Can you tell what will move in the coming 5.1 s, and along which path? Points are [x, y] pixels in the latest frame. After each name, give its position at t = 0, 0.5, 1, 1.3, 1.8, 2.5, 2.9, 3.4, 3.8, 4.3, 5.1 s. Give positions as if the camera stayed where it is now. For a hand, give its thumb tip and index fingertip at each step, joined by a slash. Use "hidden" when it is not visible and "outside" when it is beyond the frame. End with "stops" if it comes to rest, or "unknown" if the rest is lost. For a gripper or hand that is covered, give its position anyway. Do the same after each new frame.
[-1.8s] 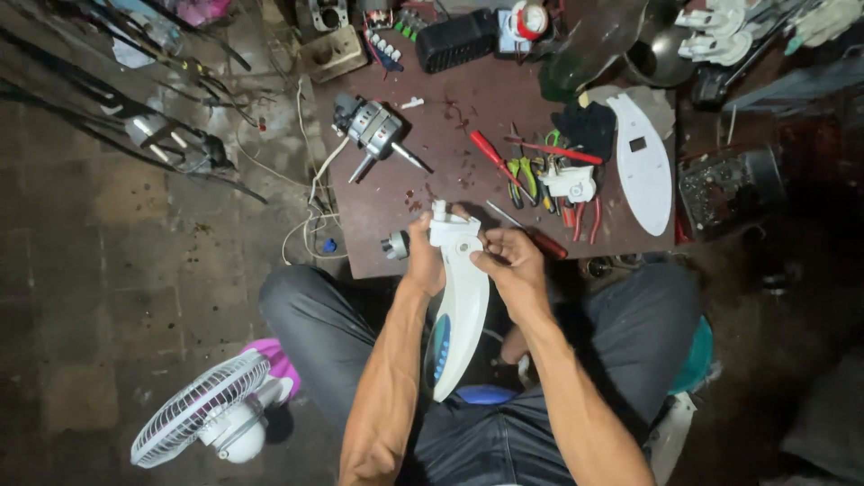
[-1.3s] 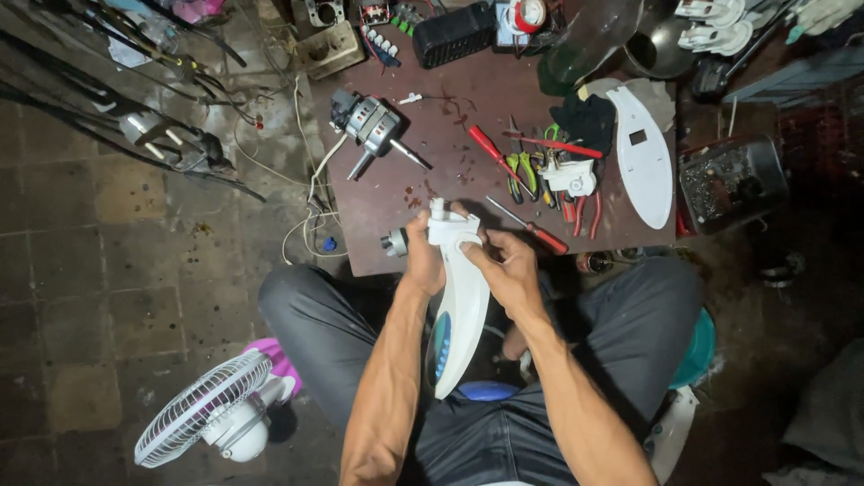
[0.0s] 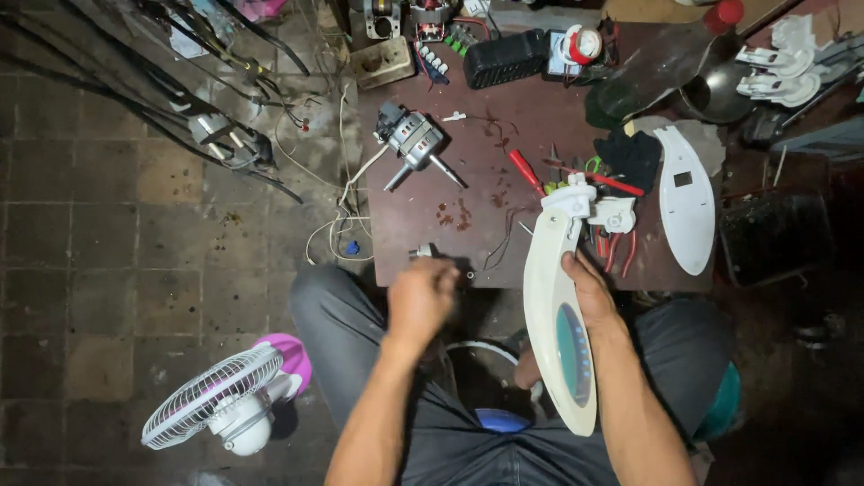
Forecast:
white fan neck housing with blue panel: [558, 308] [554, 320] [545, 322] [534, 328] [525, 336] [507, 324] [523, 337] [522, 337] [518, 340] [506, 330] [478, 314]
left hand: [455, 273]/[454, 271] [465, 278]/[462, 276] [469, 291]/[464, 277] [518, 246]/[517, 241] [521, 256]/[518, 250] [530, 264]/[501, 240] [525, 254]/[522, 246] [519, 255]/[518, 248] [514, 258]/[514, 252] [535, 276]/[501, 235] [490, 249]/[469, 234]
right hand: [565, 257]/[558, 235] [575, 275]/[550, 261] [566, 284]/[549, 260] [547, 289]/[536, 262] [531, 293]/[524, 265] [506, 284]/[522, 244] [535, 292]/[526, 262] [530, 298]/[522, 270] [524, 299]/[517, 269] [506, 289]/[515, 254] [550, 271]/[553, 247]

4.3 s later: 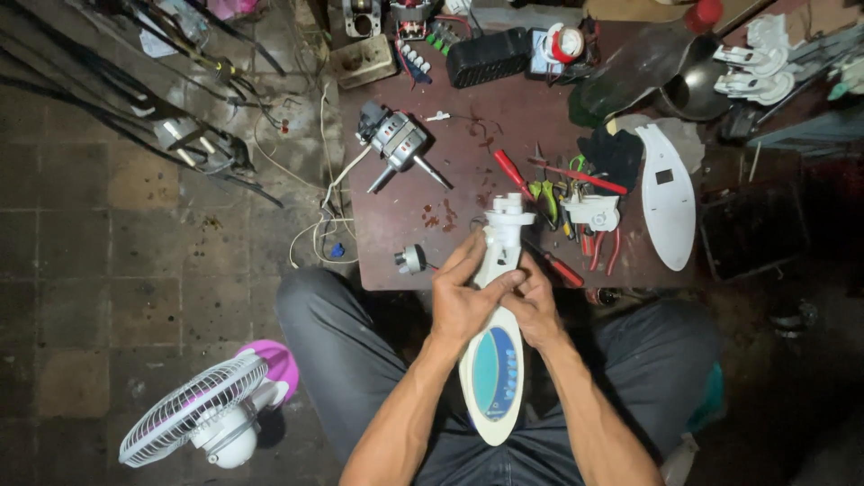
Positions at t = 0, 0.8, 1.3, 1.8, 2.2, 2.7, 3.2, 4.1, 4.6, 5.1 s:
white fan neck housing with blue panel: [494, 331] [466, 316] [476, 320] [483, 324] [485, 327] [487, 330] [494, 336] stops
red-handled screwdriver with bare metal shaft: [552, 261] [544, 250] [563, 278] [578, 276] [583, 285] [588, 285] [587, 293] [593, 301] [593, 295] [601, 298]
left hand: [522, 276]/[486, 236] [476, 249]/[454, 235] [499, 261]/[472, 244] [515, 267]/[487, 249] [521, 275]/[493, 256] [528, 284]/[503, 258] [537, 292]/[515, 266] [536, 291]/[512, 265] stops
right hand: [493, 290]/[501, 254] [537, 269]/[539, 245] [559, 291]/[548, 268] [583, 282]/[567, 278] [585, 269]/[577, 288] [584, 310]/[589, 275] [598, 308]/[588, 289] [597, 296]/[599, 323] [593, 286]/[596, 312] [588, 282]/[599, 312]

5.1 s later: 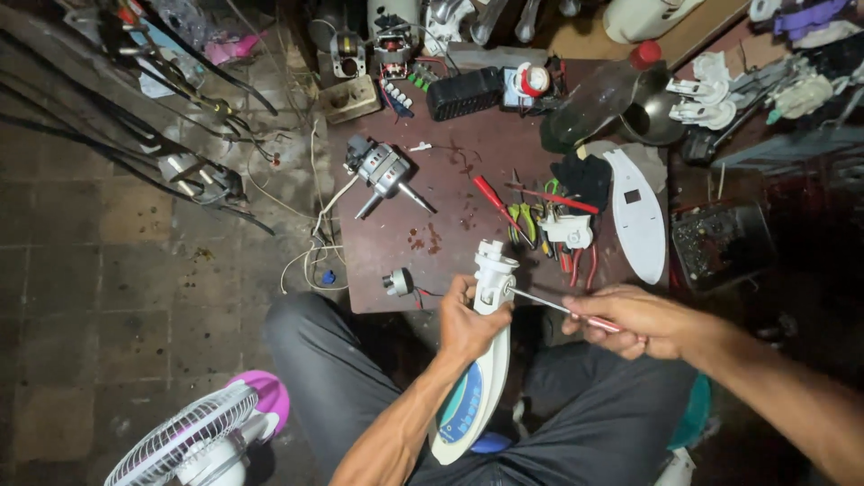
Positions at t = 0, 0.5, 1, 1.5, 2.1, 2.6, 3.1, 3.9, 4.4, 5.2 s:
red-handled screwdriver with bare metal shaft: [572, 313] [565, 311] [565, 313] [561, 313] [558, 311] [562, 315] [553, 311] [549, 315] [538, 310] [530, 314]
left hand: [516, 308]/[490, 286] [509, 306]/[486, 285] [507, 301]/[482, 283] [506, 303]/[480, 283] [503, 301]/[478, 284] [512, 297]/[480, 286] [508, 296]/[476, 288] [514, 295]/[480, 288] [507, 290]/[483, 283] [507, 292]/[483, 286]
right hand: [563, 302]/[575, 330] [557, 303]/[568, 333] [559, 297]/[565, 330] [557, 297]/[562, 325] [549, 303]/[556, 325] [555, 301]/[563, 332] [551, 309]/[559, 332] [552, 322]/[559, 334] [534, 312]/[558, 316] [528, 307]/[540, 342]

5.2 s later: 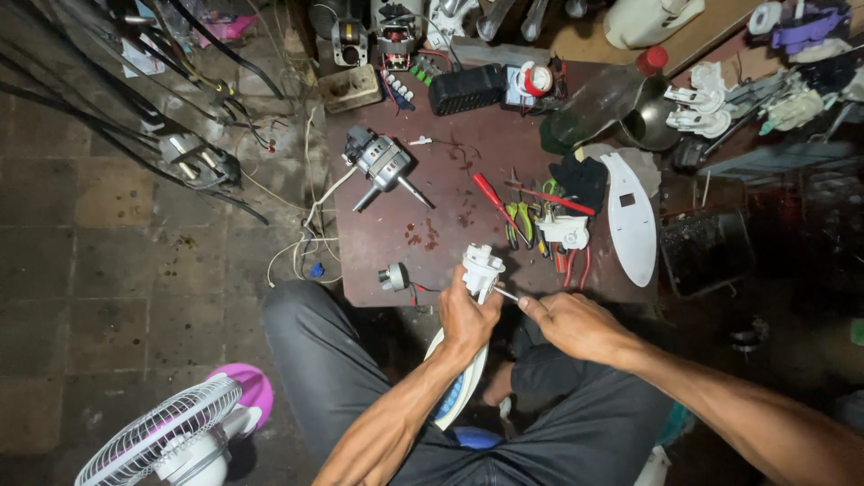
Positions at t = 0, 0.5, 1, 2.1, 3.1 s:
white fan neck housing with blue panel: [464, 344] [467, 345] [449, 323] [454, 344] [386, 370]
red-handled screwdriver with bare metal shaft: [531, 306] [534, 299] [538, 260] [511, 268] [511, 268]
left hand: [506, 284]/[483, 278] [509, 287]/[484, 276] [478, 287]/[456, 264] [413, 270]/[443, 273] [367, 354]/[351, 322]
right hand: [528, 299]/[538, 335] [531, 294]/[553, 327] [542, 267]/[543, 279] [489, 344]/[461, 345] [395, 288]/[383, 242]

